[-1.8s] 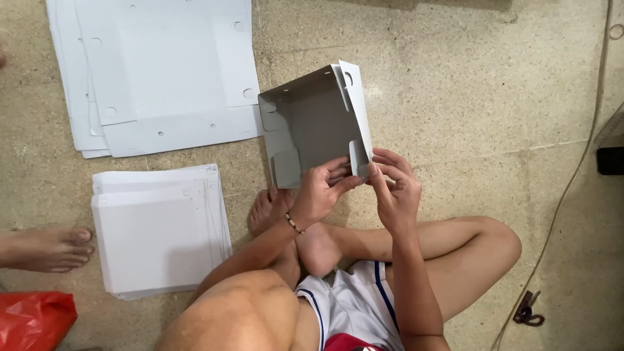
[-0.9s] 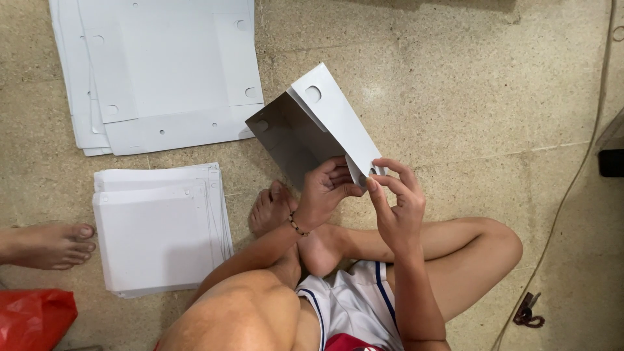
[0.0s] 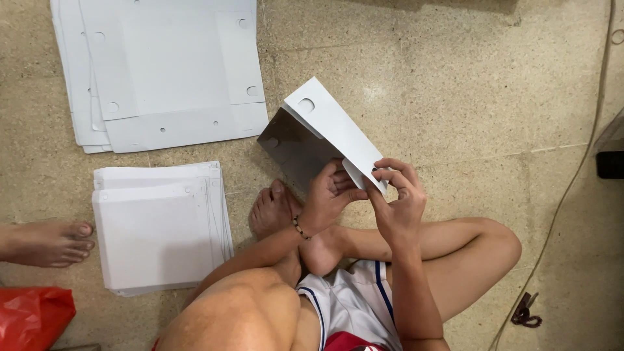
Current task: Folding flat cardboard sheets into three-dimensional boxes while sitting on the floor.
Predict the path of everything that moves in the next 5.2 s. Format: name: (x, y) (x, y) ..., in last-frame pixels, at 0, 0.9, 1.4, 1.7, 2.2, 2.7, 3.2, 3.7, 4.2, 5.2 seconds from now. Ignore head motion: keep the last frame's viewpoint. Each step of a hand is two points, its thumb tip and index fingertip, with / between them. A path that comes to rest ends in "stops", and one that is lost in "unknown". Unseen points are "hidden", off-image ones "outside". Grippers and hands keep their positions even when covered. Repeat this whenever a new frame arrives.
white cardboard box with grey interior: (318, 143) (313, 147) (310, 150) (310, 150) (316, 146) (312, 140) (311, 143) (313, 146) (312, 148) (301, 160)
left hand: (367, 195)/(357, 164) (366, 193)/(351, 168) (364, 197)/(350, 163) (363, 195)/(350, 162) (366, 192)/(354, 161) (362, 187)/(349, 159) (361, 188)/(349, 161) (364, 191)/(356, 170) (363, 194)/(358, 176) (352, 198)/(351, 180)
right hand: (364, 178)/(371, 176) (359, 180)/(364, 177) (356, 186)/(359, 182) (358, 183)/(359, 181) (368, 185)/(373, 176) (364, 178)/(365, 156) (364, 182)/(356, 166) (355, 183)/(352, 168) (354, 184)/(352, 177) (351, 198)/(342, 185)

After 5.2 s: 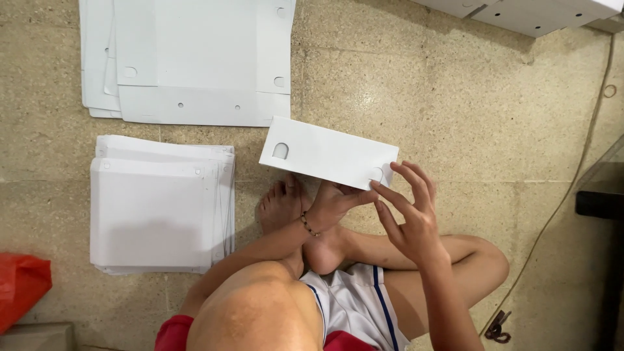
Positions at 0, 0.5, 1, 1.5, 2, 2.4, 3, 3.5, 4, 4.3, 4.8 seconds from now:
white cardboard box with grey interior: (329, 154) (336, 136) (358, 138) (368, 167) (366, 164) (369, 164) (366, 163) (369, 158) stops
left hand: (372, 198)/(372, 181) (359, 156)/(360, 152) (297, 104)/(342, 112) (407, 213)/(426, 159) (400, 145)/(406, 143) (399, 147)/(410, 141) (397, 145)/(404, 140) (397, 170)/(395, 147) (392, 168)/(392, 160) stops
right hand: (378, 197)/(371, 183) (362, 189)/(419, 156) (379, 182)/(406, 149) (391, 183)/(408, 144) (393, 185)/(408, 181) (395, 180)/(405, 175) (398, 181)/(401, 177) (408, 172)/(403, 166) (396, 174)/(397, 166) stops

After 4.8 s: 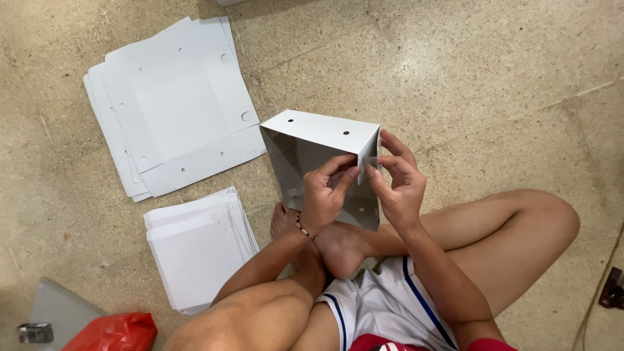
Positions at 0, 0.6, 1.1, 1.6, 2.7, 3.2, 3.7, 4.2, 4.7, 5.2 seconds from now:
white cardboard box with grey interior: (325, 164) (324, 164) (322, 164) (318, 164) (310, 160) (314, 164) (338, 122) (353, 139) (449, 81) (454, 50)
left hand: (357, 168)/(358, 158) (361, 173)/(362, 165) (361, 174)/(361, 163) (360, 177)/(360, 167) (361, 176)/(360, 172) (369, 186)/(359, 170) (366, 178)/(378, 182) (351, 198)/(359, 190) (295, 212)/(282, 190) (283, 211)/(274, 189)
right hand: (365, 168)/(370, 159) (366, 167)/(370, 163) (365, 168)/(370, 164) (364, 168)/(367, 164) (364, 175)/(368, 174) (365, 194)/(359, 169) (420, 190)/(428, 157) (395, 170)/(424, 150) (483, 125)/(498, 128) (526, 115)/(545, 104)

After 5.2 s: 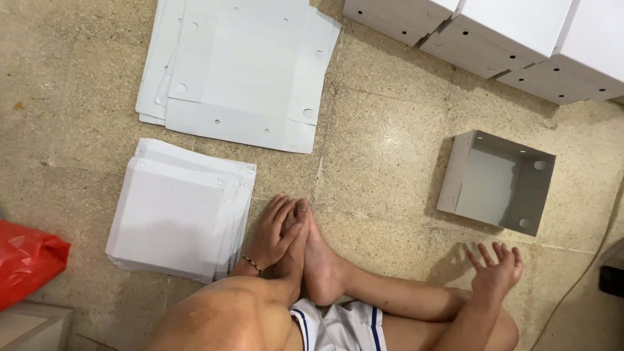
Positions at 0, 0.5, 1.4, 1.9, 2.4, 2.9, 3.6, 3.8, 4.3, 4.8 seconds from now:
small white and grey cardboard lid sheet: (171, 216) (171, 216) (171, 216) (171, 216) (172, 218) (215, 213) (327, 190) (359, 204) (426, 183) (407, 181)
left hand: (298, 227)/(295, 201) (300, 222)/(295, 200) (297, 223)/(292, 201) (219, 193)/(202, 179) (155, 190)/(130, 197) (328, 215)/(326, 229) (276, 147)/(265, 132) (331, 167)/(320, 166) (364, 204)/(354, 165) (350, 200)/(351, 196)
right hand: (507, 249)/(517, 248) (323, 199)/(274, 214) (325, 197)/(282, 217) (443, 238)/(485, 233) (455, 222)/(499, 218) (419, 233)/(452, 219) (403, 247)/(401, 221) (412, 249)/(402, 238) (431, 248)/(429, 238) (400, 241)/(402, 237)

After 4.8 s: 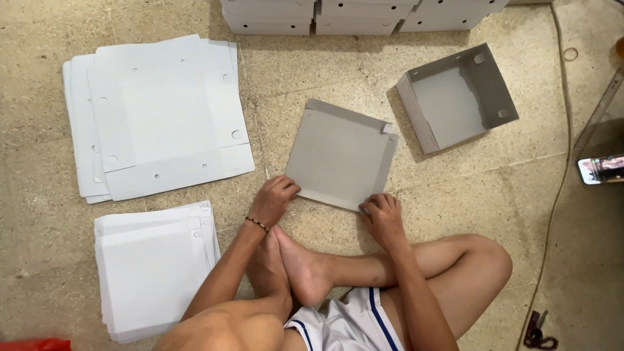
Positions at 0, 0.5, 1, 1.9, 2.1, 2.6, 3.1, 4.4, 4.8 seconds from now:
left hand: (299, 195)/(299, 191) (301, 192)/(299, 187) (311, 200)/(315, 194) (328, 216)/(324, 190) (328, 216)/(325, 190) (328, 216)/(326, 189) (327, 216)/(309, 186) (325, 213)/(319, 189) (326, 214)/(316, 189)
right hand: (361, 212)/(362, 207) (365, 204)/(373, 198) (349, 213)/(349, 196) (345, 227)/(345, 219) (391, 295)/(401, 297) (381, 255)/(396, 268) (343, 224)/(354, 201) (339, 223)/(348, 201) (345, 223)/(356, 203)

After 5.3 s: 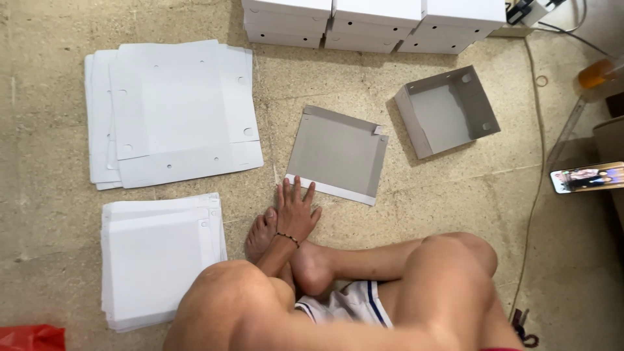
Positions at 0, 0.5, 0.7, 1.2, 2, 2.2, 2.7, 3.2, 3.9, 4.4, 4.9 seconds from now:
small white and grey cardboard lid sheet: (337, 155) (335, 151) (345, 149) (347, 154) (369, 167) (353, 157) (355, 166) stops
left hand: (321, 210)/(311, 183) (319, 204)/(312, 179) (327, 203)/(327, 181) (330, 203)/(325, 181) (337, 216)/(336, 191) (323, 204)/(329, 189) (310, 190)/(319, 184) (310, 189)/(322, 178) (313, 190)/(307, 191) (319, 191)/(317, 192) (337, 211)/(344, 190)
right hand: (285, 271)/(296, 270) (372, 235)/(364, 239) (357, 212)/(362, 197) (347, 221)/(359, 203) (349, 198)/(364, 185) (351, 194)/(355, 181) (371, 218)/(374, 201) (381, 217)/(384, 211) (380, 210)/(385, 214) (376, 201)/(377, 200) (341, 222)/(348, 199)

